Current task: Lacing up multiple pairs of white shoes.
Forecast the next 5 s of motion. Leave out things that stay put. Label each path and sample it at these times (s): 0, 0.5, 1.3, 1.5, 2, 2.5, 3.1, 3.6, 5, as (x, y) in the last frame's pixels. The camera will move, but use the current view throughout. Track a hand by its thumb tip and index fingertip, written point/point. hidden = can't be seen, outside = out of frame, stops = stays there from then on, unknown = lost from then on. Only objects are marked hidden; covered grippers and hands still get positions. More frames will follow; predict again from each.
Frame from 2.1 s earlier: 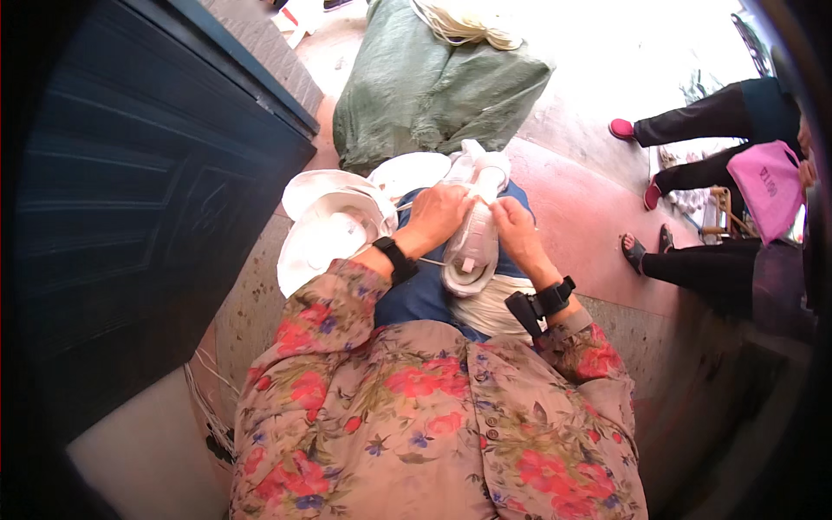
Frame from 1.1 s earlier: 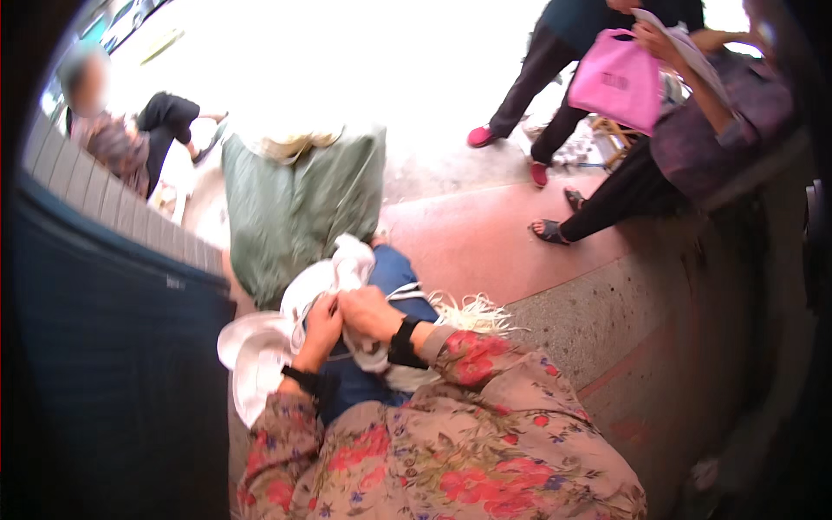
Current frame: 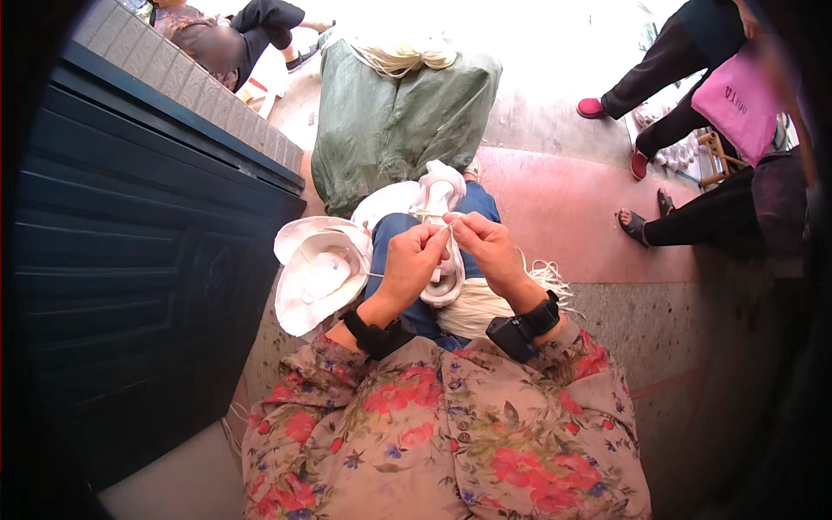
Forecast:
flat white shoelace: (442, 220) (436, 215) (562, 200) (469, 234) (458, 232) (456, 228) (573, 190) (566, 163) (432, 229)
left hand: (444, 233)/(448, 238) (418, 217)/(419, 209) (439, 210)/(437, 204) (436, 213)/(436, 205) (421, 213)/(422, 196) (405, 200)/(402, 175) (428, 222)/(439, 189) (411, 204)/(417, 197) (379, 233)/(388, 240)

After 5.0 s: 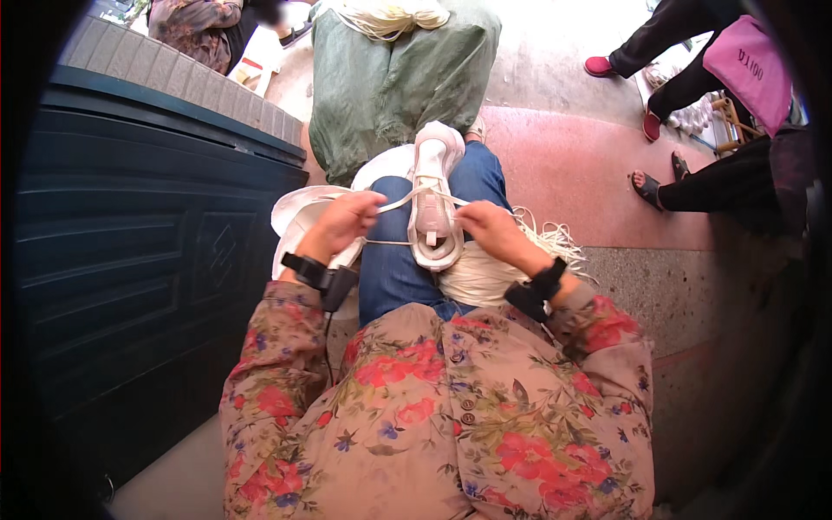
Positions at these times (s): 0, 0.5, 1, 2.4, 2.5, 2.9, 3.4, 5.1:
flat white shoelace: (429, 190) (427, 181) (429, 181) (434, 181) (434, 180) (432, 181) (447, 177) (531, 162)
left hand: (374, 197)/(384, 204) (391, 198)/(390, 203) (403, 187)/(403, 188) (417, 193)/(417, 186) (418, 193)/(418, 187) (420, 197)/(419, 192) (437, 182)/(432, 179) (461, 162)/(462, 155)
right hand: (462, 222)/(461, 217) (456, 191)/(455, 190) (459, 195)/(459, 194) (460, 195)/(460, 196) (454, 196)/(455, 196) (444, 195)/(445, 192) (451, 199)/(457, 194) (726, 135)/(704, 100)

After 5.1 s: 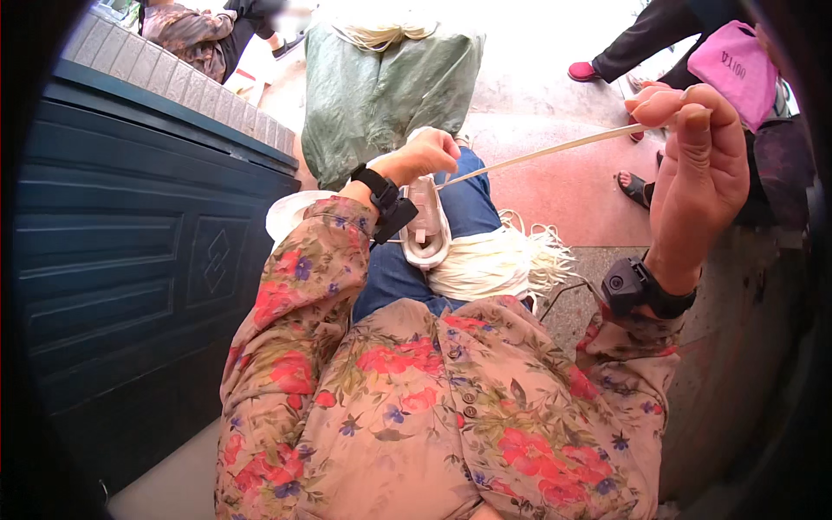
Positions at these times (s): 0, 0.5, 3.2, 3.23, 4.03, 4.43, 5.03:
flat white shoelace: (520, 160) (535, 173) (424, 194) stops
left hand: (452, 165)/(452, 159) (427, 149)/(428, 145) (404, 206)/(411, 205) (410, 209)/(416, 207) (402, 197)/(403, 201) (414, 195)/(411, 196) (420, 209)/(416, 207)
right hand: (698, 116)/(677, 87) (764, 131)/(751, 150) (454, 204)/(458, 205) (454, 201)/(458, 201) (449, 200)/(452, 198) (453, 201)/(458, 200) (452, 208)/(456, 204)

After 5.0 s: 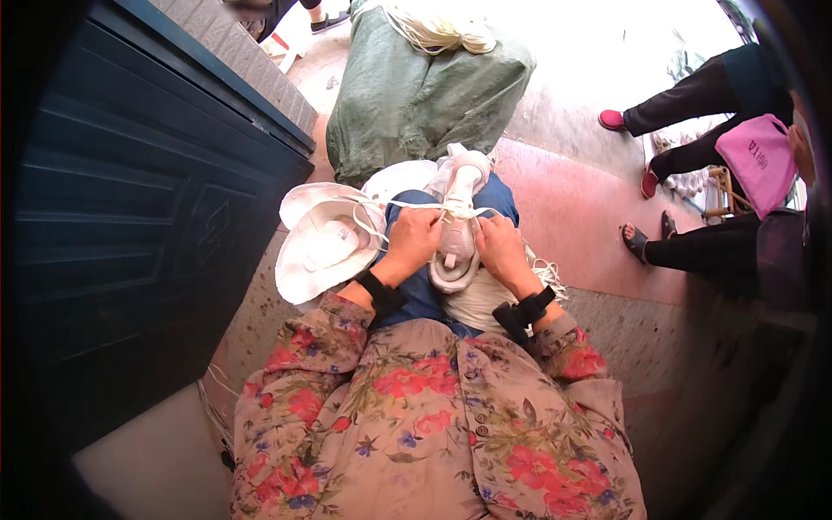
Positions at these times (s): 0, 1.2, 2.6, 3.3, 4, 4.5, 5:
flat white shoelace: (452, 208) (566, 238) (537, 210) (549, 222) (450, 212) (454, 219) (456, 220)
left hand: (446, 226)/(441, 223) (483, 199)/(489, 185) (427, 202)/(428, 199) (464, 218)/(457, 223) (370, 161)/(377, 158) (439, 223)/(436, 221) (449, 227)/(448, 231)
right hand: (476, 231)/(479, 228) (794, 288)/(789, 266) (748, 211)/(746, 213) (739, 219)/(732, 204) (446, 243)/(451, 257) (455, 259)/(461, 270) (453, 260)/(459, 270)

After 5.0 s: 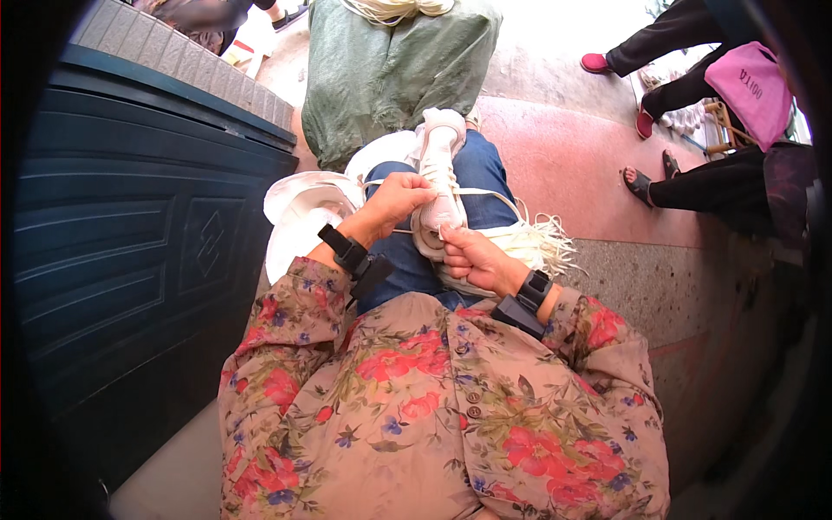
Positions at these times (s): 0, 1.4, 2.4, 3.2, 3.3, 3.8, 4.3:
flat white shoelace: (439, 186) (461, 178) (434, 189) (432, 185) (427, 183) (435, 187) (434, 186)
left hand: (433, 195)/(433, 199) (449, 198)/(449, 174) (432, 220)/(439, 206) (417, 177)/(414, 177) (379, 158)/(381, 162) (226, 166)/(228, 175) (404, 194)/(401, 192)
right hand: (442, 228)/(449, 238) (488, 165)/(480, 182) (444, 189)/(441, 185) (436, 189)/(431, 182) (459, 179)/(450, 176) (608, 188)/(602, 185) (466, 201)/(464, 200)

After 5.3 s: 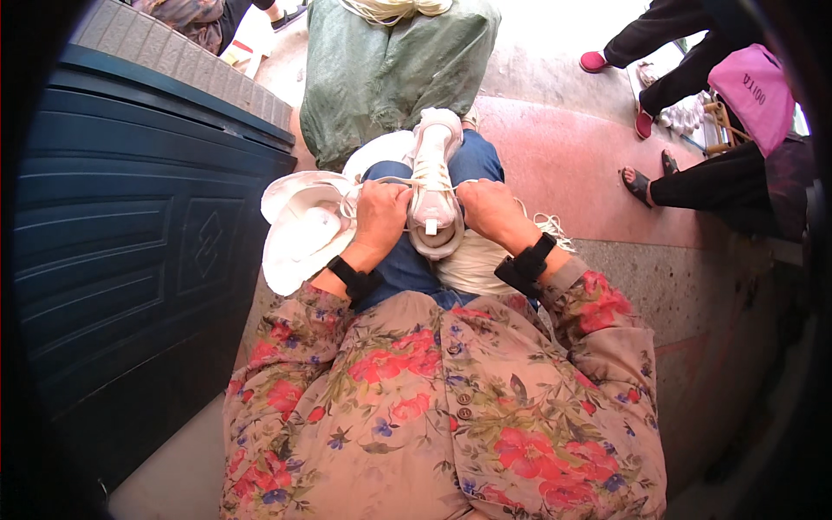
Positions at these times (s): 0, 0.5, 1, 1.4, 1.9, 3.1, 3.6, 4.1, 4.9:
flat white shoelace: (432, 182) (422, 180) (437, 185) (452, 185) (451, 162) (436, 188) (432, 186) (435, 183) (451, 186)
left hand: (412, 198)/(406, 190) (409, 202)/(397, 195) (418, 200)/(414, 192) (451, 163)/(451, 149) (461, 159)/(459, 135) (421, 188)/(419, 183) (416, 188)/(413, 187) (423, 180)/(416, 180) (445, 186)/(441, 183)
right hand: (467, 202)/(466, 201) (449, 207)/(450, 201) (469, 203)/(470, 196) (466, 205)/(471, 202) (453, 203)/(451, 196) (447, 174)/(447, 170) (448, 190)/(437, 175) (445, 183)/(439, 164) (453, 185)/(455, 170)

